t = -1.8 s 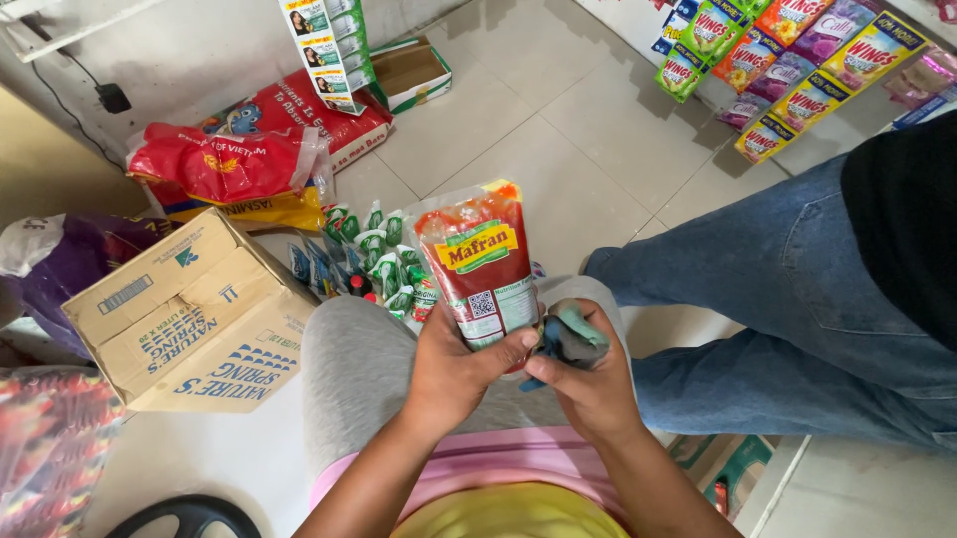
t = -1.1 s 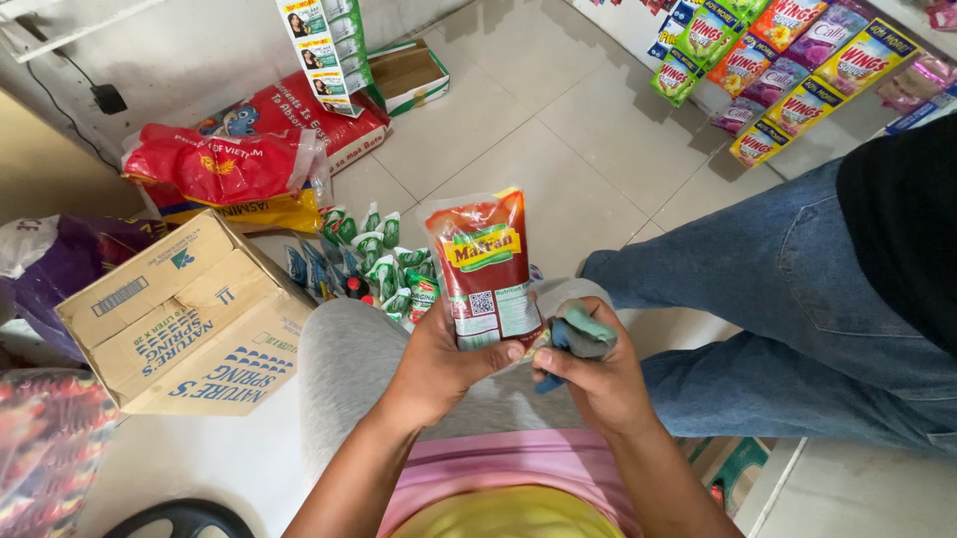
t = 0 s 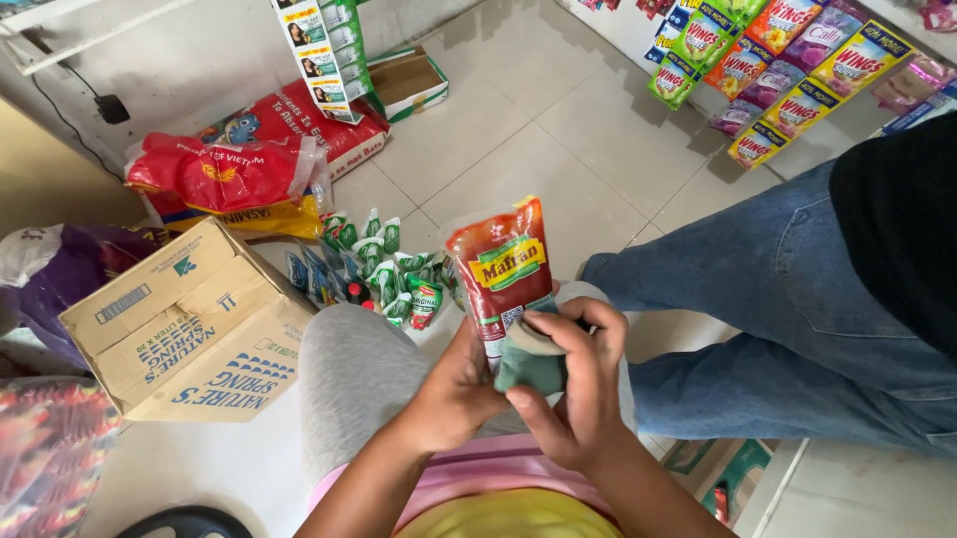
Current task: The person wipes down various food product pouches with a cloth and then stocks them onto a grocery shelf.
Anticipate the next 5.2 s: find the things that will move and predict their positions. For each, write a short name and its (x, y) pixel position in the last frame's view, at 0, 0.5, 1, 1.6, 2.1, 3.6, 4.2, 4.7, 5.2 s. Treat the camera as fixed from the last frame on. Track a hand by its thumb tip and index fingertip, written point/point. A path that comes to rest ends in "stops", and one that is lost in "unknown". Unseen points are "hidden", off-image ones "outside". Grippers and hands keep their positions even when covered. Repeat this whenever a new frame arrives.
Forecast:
red Mafran sauce pouch: (507, 285) (507, 288) (489, 279) (477, 273) (471, 273) (467, 273) (470, 276) (491, 293) (471, 286)
blue-green cloth: (532, 359) (536, 362) (515, 375) (501, 383) (498, 383) (517, 364) (485, 383) (518, 346) (499, 357)
left hand: (521, 402)/(523, 292) (496, 406)/(524, 290) (471, 363)/(519, 279) (463, 346)/(502, 265) (485, 330)/(492, 261) (505, 346)/(487, 261) (465, 331)/(478, 255) (474, 343)/(500, 277) (463, 331)/(485, 264)
right hand: (509, 401)/(546, 317) (518, 387)/(523, 329) (499, 392)/(504, 341) (490, 406)/(487, 370) (483, 402)/(469, 386) (494, 387)/(500, 377) (482, 412)/(492, 395) (520, 364)/(534, 334) (498, 382)/(503, 357)

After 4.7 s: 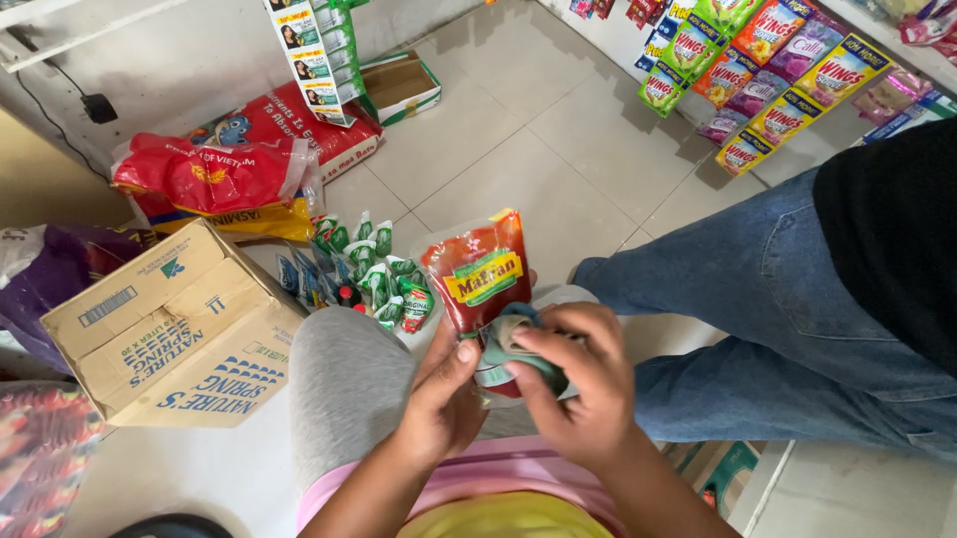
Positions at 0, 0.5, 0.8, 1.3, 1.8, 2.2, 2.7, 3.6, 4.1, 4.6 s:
red Mafran sauce pouch: (484, 294) (466, 287) (468, 287) (454, 282) (460, 288) (473, 292) (491, 314) (507, 316) (503, 308) (495, 304)
blue-green cloth: (511, 347) (493, 358) (490, 359) (476, 376) (469, 389) (546, 383) (491, 344) (543, 277) (478, 340) (492, 376)
left hand: (468, 343)/(494, 279) (457, 331)/(479, 266) (456, 337)/(479, 264) (438, 324)/(457, 250) (436, 330)/(469, 255) (444, 331)/(484, 256) (455, 314)/(491, 296) (459, 291)/(521, 283) (445, 279)/(492, 271) (438, 279)/(498, 276)
right hand: (513, 365)/(527, 335) (491, 383)/(496, 358) (490, 383)/(497, 363) (474, 402)/(474, 389) (472, 421)/(478, 400) (553, 414)/(565, 377) (499, 353)/(493, 333) (551, 301)/(555, 281) (501, 356)/(488, 344) (517, 408)/(497, 394)

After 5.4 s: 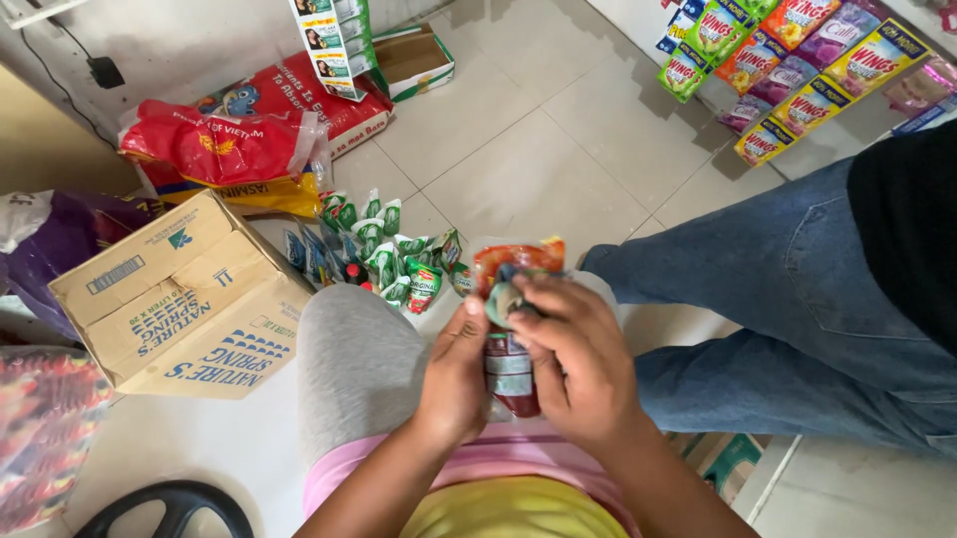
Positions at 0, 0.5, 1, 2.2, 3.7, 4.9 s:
red Mafran sauce pouch: (513, 326) (490, 296) (490, 296) (492, 306) (490, 308) (499, 317)
blue-green cloth: (507, 299) (480, 375) (487, 381) (490, 391) (485, 392) (491, 376)
left hand: (475, 301)/(509, 275) (444, 281)/(497, 264) (475, 291)/(496, 263) (477, 300)/(503, 273) (475, 306)/(497, 277) (449, 287)/(496, 272)
right hand: (530, 328)/(521, 312) (495, 399)/(492, 389) (487, 413)/(496, 402) (481, 416)/(492, 401) (476, 416)/(488, 401) (498, 399)/(508, 386)

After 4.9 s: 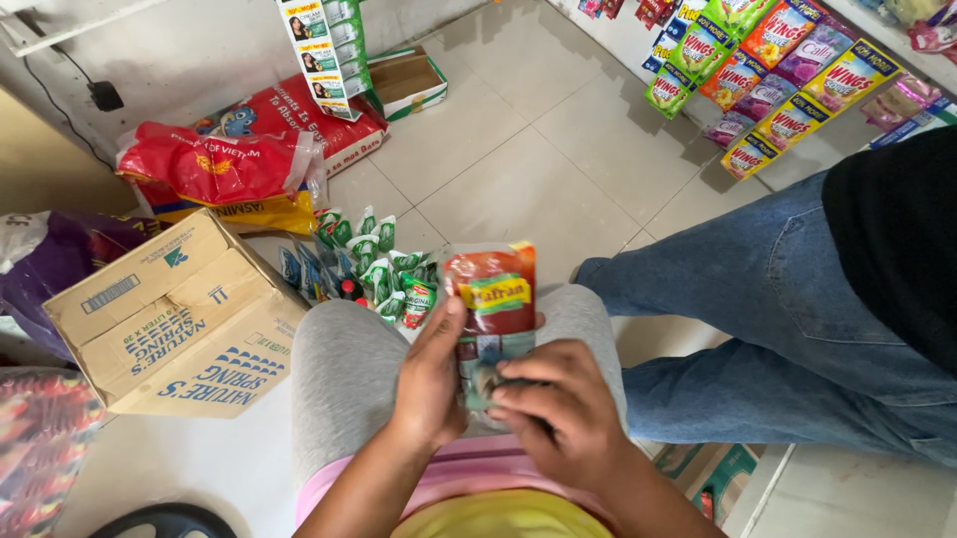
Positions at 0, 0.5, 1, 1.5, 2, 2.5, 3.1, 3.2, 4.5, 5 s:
red Mafran sauce pouch: (495, 326) (520, 371) (509, 337) (494, 290) (462, 109) outside outside outside outside outside
blue-green cloth: (487, 384) (539, 326) (532, 347) (595, 242) (518, 95) outside outside outside outside outside
left hand: (446, 297)/(492, 282) (534, 371)/(540, 318) (495, 335)/(508, 290) (490, 275)/(499, 246) (454, 96)/(472, 94) outside outside outside outside outside
right hand: (494, 407)/(503, 393) (529, 337)/(548, 317) (520, 344)/(520, 312) (626, 221)/(610, 186) (497, 81)/(502, 86) outside outside outside outside outside

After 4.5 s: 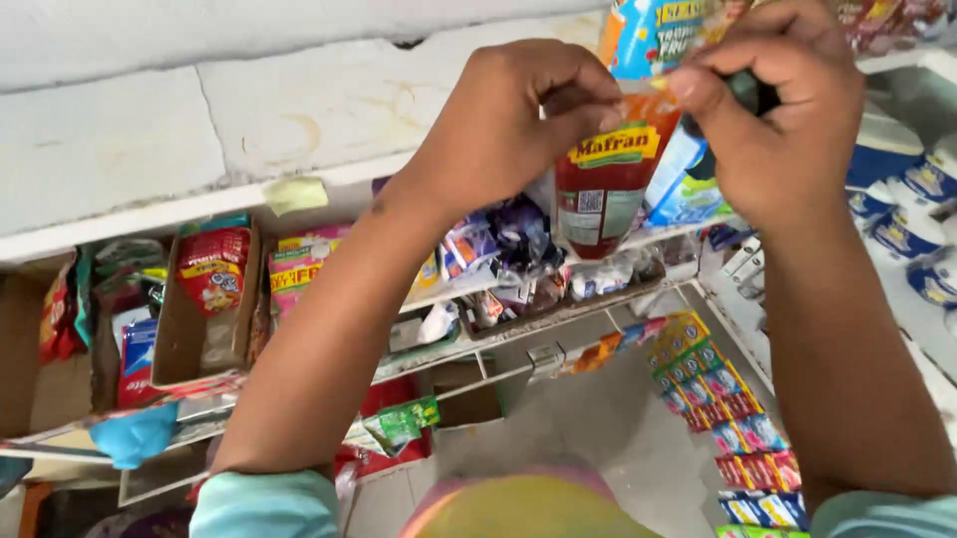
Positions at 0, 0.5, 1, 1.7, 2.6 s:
red Mafran sauce pouch: (607, 172) outside outside outside outside
blue-green cloth: (736, 96) outside outside outside outside
left hand: (610, 110)/(602, 84) outside outside outside outside
right hand: (692, 90)/(708, 88) outside outside outside outside

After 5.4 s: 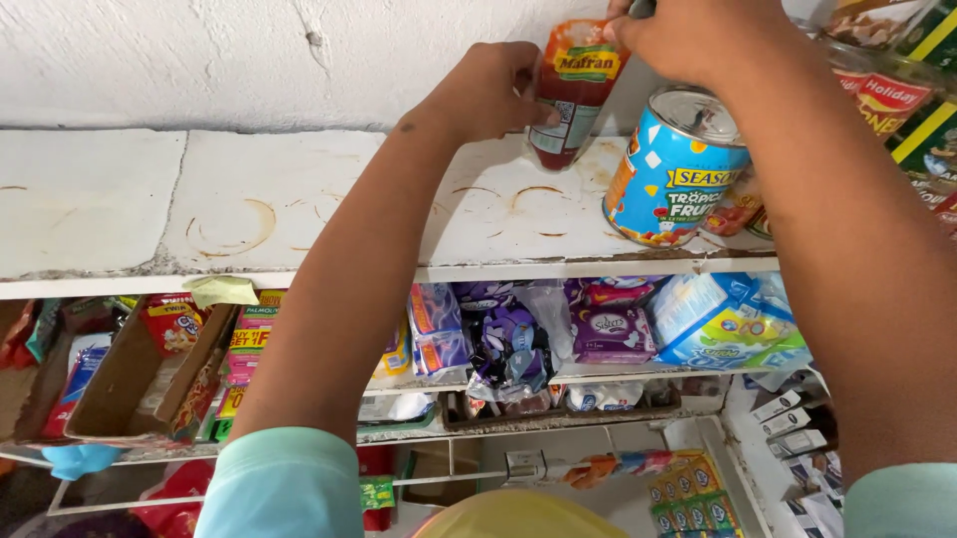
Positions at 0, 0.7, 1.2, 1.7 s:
blue-green cloth: (640, 7) hidden hidden (653, 44)
left hand: (553, 117)/(537, 89) (561, 108)/(543, 75) (572, 34)/(555, 49) (615, 83)/(579, 6)
right hand: (608, 34)/(624, 11) (617, 19)/(641, 2) (631, 19)/(651, 12) outside/(614, 9)

